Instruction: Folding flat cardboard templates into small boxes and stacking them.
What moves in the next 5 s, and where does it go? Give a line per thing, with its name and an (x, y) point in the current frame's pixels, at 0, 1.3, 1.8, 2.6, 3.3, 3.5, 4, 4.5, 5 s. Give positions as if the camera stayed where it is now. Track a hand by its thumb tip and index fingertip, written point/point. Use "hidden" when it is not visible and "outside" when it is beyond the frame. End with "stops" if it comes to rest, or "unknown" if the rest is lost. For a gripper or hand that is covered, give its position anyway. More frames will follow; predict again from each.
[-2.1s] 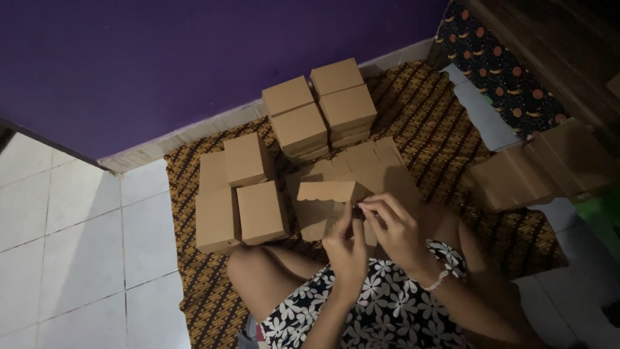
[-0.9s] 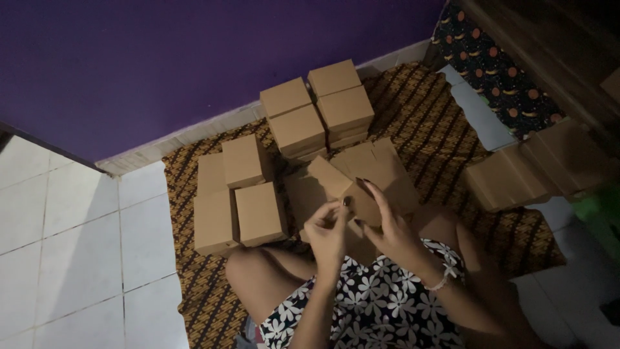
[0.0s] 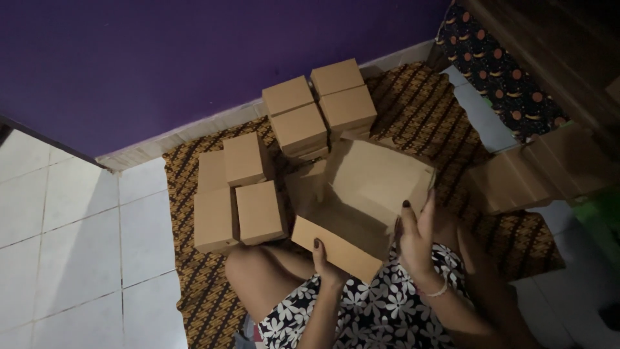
brown cardboard box: (360, 208) (337, 227) (337, 223) (339, 227) (338, 246) (296, 221) (162, 168) (187, 172) (195, 161)
left hand: (317, 243)/(329, 230) (308, 226)/(320, 209) (308, 221)/(319, 207) (305, 232)/(326, 214) (301, 240)/(305, 211) (257, 225)/(263, 220) (159, 189)/(131, 203) (180, 181)/(158, 188) (192, 174)/(187, 180)
right hand: (405, 209)/(425, 183) (388, 239)/(373, 209) (392, 234)/(374, 208) (362, 248)/(372, 222) (369, 245)/(366, 285) (364, 256)/(363, 265) (392, 262)/(381, 246) (413, 254)/(392, 244) (402, 257)/(387, 240)

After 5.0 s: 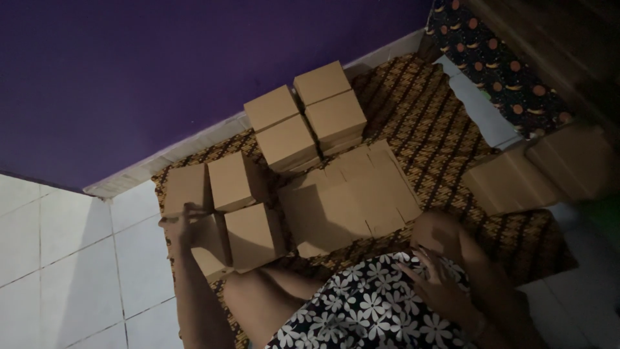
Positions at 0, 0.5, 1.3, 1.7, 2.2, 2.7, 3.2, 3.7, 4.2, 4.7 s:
left hand: (186, 205)/(181, 211) (191, 205)/(170, 217) (231, 243)/(193, 228) (283, 265)/(267, 232) (271, 256)/(260, 228) (299, 276)/(280, 251) (311, 321)/(292, 294) (310, 317)/(294, 292) stops
right hand: (414, 283)/(397, 265) (417, 284)/(398, 264) (417, 285)/(400, 266) (418, 287)/(401, 266) (417, 289)/(400, 268) (374, 255)/(358, 243) (348, 247)/(333, 233) (340, 247)/(322, 235) (339, 244)/(319, 236) (338, 250)/(311, 248)

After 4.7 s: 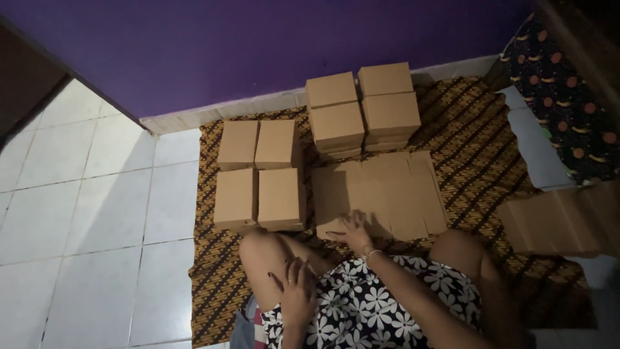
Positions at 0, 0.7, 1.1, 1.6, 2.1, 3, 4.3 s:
flat cardboard template: (378, 197) (383, 194) (382, 194) (374, 191) (368, 202) (375, 205) (476, 171)
right hand: (352, 238)/(328, 229) (341, 231)/(332, 223) (344, 230)/(337, 210) (388, 206)/(390, 206) (384, 213)/(383, 201) (375, 224)/(386, 205) (557, 180)/(561, 169)

